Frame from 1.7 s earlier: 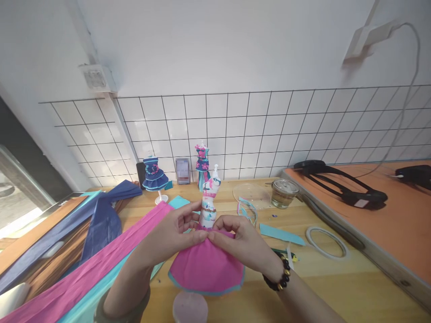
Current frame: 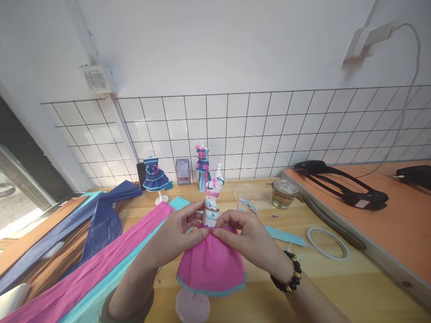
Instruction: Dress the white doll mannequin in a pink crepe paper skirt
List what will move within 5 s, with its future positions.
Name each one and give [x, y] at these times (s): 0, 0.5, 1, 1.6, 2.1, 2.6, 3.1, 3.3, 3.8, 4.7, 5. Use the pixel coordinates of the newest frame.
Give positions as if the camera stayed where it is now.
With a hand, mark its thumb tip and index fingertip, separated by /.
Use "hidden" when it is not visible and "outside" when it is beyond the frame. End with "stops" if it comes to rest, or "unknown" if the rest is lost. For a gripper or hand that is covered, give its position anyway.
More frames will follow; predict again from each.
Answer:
white doll mannequin on stand: [211, 209] [209, 208] [192, 198] [201, 206] [205, 210] [209, 209] [211, 207] [211, 207] [210, 205] [212, 206] [203, 201]
pink crepe paper skirt with teal trim: [211, 264] [209, 259] [188, 236] [188, 255] [197, 269] [204, 264] [209, 258] [210, 257] [210, 258] [212, 258] [208, 250]
left hand: [210, 228]/[213, 199] [211, 220]/[213, 200] [195, 204]/[195, 192] [201, 220]/[202, 195] [203, 226]/[204, 199] [207, 225]/[208, 199] [210, 225]/[210, 198] [210, 222]/[209, 196] [209, 222]/[210, 195] [213, 225]/[214, 199] [203, 216]/[201, 191]
right hand: [215, 231]/[217, 234] [215, 227]/[217, 227] [207, 248]/[196, 252] [216, 226]/[212, 219] [211, 238]/[215, 234] [209, 232]/[212, 239] [212, 227]/[215, 236] [212, 227]/[220, 233] [216, 229]/[210, 235] [215, 226]/[216, 228] [214, 228]/[214, 222]

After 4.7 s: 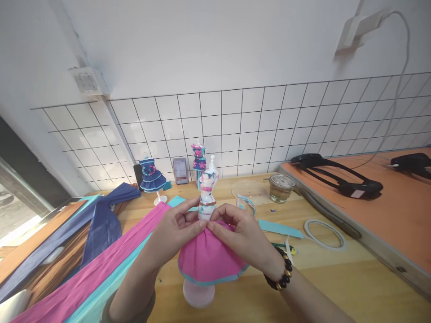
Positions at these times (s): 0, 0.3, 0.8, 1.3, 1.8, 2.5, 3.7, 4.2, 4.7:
white doll mannequin on stand: [207, 204] [198, 199] [202, 203] [206, 204] [204, 203] [206, 205] [195, 195] [192, 193] [191, 192]
pink crepe paper skirt with teal trim: [208, 255] [204, 247] [208, 258] [207, 256] [207, 253] [211, 254] [206, 231] [203, 227] [202, 226]
left hand: [208, 222]/[209, 197] [199, 214]/[197, 190] [199, 219]/[199, 192] [206, 224]/[209, 194] [205, 219]/[207, 193] [207, 224]/[211, 195] [196, 205]/[198, 189] [194, 202]/[194, 188] [193, 202]/[194, 188]

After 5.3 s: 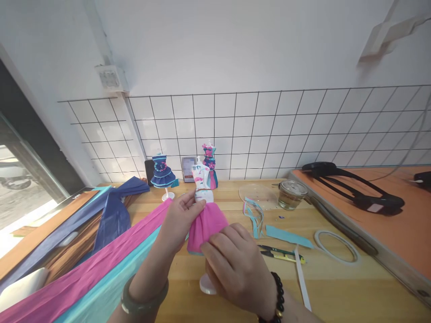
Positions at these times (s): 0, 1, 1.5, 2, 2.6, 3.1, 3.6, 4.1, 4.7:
white doll mannequin on stand: [203, 191] [219, 202] [219, 200] [220, 201] [217, 199] [219, 199] stops
pink crepe paper skirt with teal trim: [205, 226] [221, 243] [219, 245] [221, 244] [217, 240] [219, 240] [221, 241] [223, 243] [224, 245]
left hand: [206, 198]/[209, 188] [219, 215]/[219, 189] [217, 211]/[212, 186] [223, 217]/[220, 188] [220, 214]/[211, 185] [221, 214]/[214, 186] [221, 216]/[215, 187] [222, 218]/[219, 187] [223, 216]/[219, 191]
right hand: [212, 254]/[205, 256] [227, 218]/[232, 222] [223, 219]/[229, 228] [225, 219]/[230, 228] [225, 221]/[220, 222] [226, 221]/[219, 221] [226, 219]/[223, 221] [227, 218]/[231, 221] [226, 219]/[229, 220]

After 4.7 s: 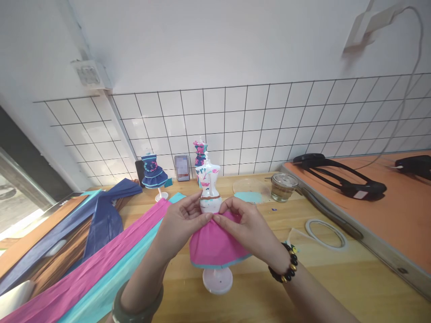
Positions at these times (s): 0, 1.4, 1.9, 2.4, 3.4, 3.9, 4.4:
white doll mannequin on stand: [211, 197] [211, 197] [212, 199] [210, 197] [216, 202] [211, 204] [226, 190]
pink crepe paper skirt with teal trim: [215, 242] [213, 240] [214, 241] [218, 239] [215, 243] [215, 246] [253, 228]
left hand: [213, 213]/[209, 188] [210, 214]/[205, 184] [215, 216]/[210, 187] [211, 210]/[203, 187] [210, 204]/[213, 195] [214, 216]/[206, 198] [197, 196]/[198, 188]
right hand: [217, 217]/[220, 217] [218, 217]/[216, 217] [217, 216]/[224, 218] [220, 209]/[225, 217] [218, 214]/[216, 210] [215, 216]/[212, 207] [230, 195]/[225, 198]

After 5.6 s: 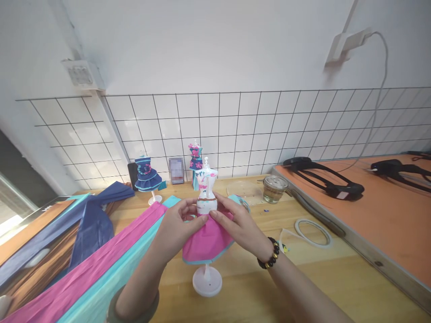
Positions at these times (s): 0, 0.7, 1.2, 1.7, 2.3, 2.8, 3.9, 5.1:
white doll mannequin on stand: [207, 200] [188, 191] [186, 190] [189, 191] [187, 194] [189, 195] [190, 195] [185, 194]
pink crepe paper skirt with teal trim: [206, 240] [192, 228] [191, 229] [195, 229] [193, 227] [194, 230] [199, 230] [195, 228]
yellow and green thread snips: [284, 249] [284, 249] [263, 245] [271, 254] [237, 287] [230, 285] [232, 278] [229, 281]
left hand: [207, 214]/[205, 201] [192, 206]/[180, 186] [191, 206]/[178, 184] [193, 205]/[180, 187] [192, 205]/[178, 190] [193, 206]/[176, 186] [195, 207]/[176, 184] [191, 205]/[174, 183]
right hand: [214, 211]/[210, 189] [253, 205]/[244, 199] [267, 248]/[257, 246] [264, 236]/[255, 242] [232, 263]/[219, 289] [226, 258]/[209, 280] [228, 252]/[212, 265] [228, 260]/[212, 271]

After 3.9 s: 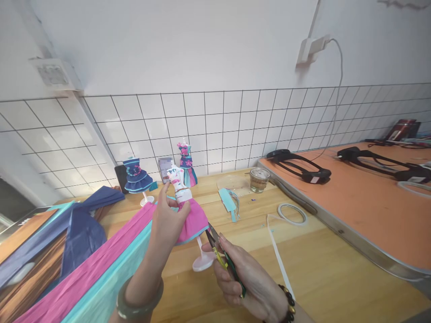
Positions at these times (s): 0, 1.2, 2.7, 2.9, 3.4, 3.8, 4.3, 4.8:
pink crepe paper skirt with teal trim: [193, 222] [189, 220] [194, 220] [194, 220] [193, 220] [193, 219] [193, 219] [202, 223]
right hand: [219, 236]/[205, 249] [220, 243]/[206, 254] [217, 235]/[203, 240] [218, 236]/[204, 242] [217, 238]/[206, 243] [217, 238]/[206, 244] [220, 241]/[207, 252] [221, 235]/[207, 246]

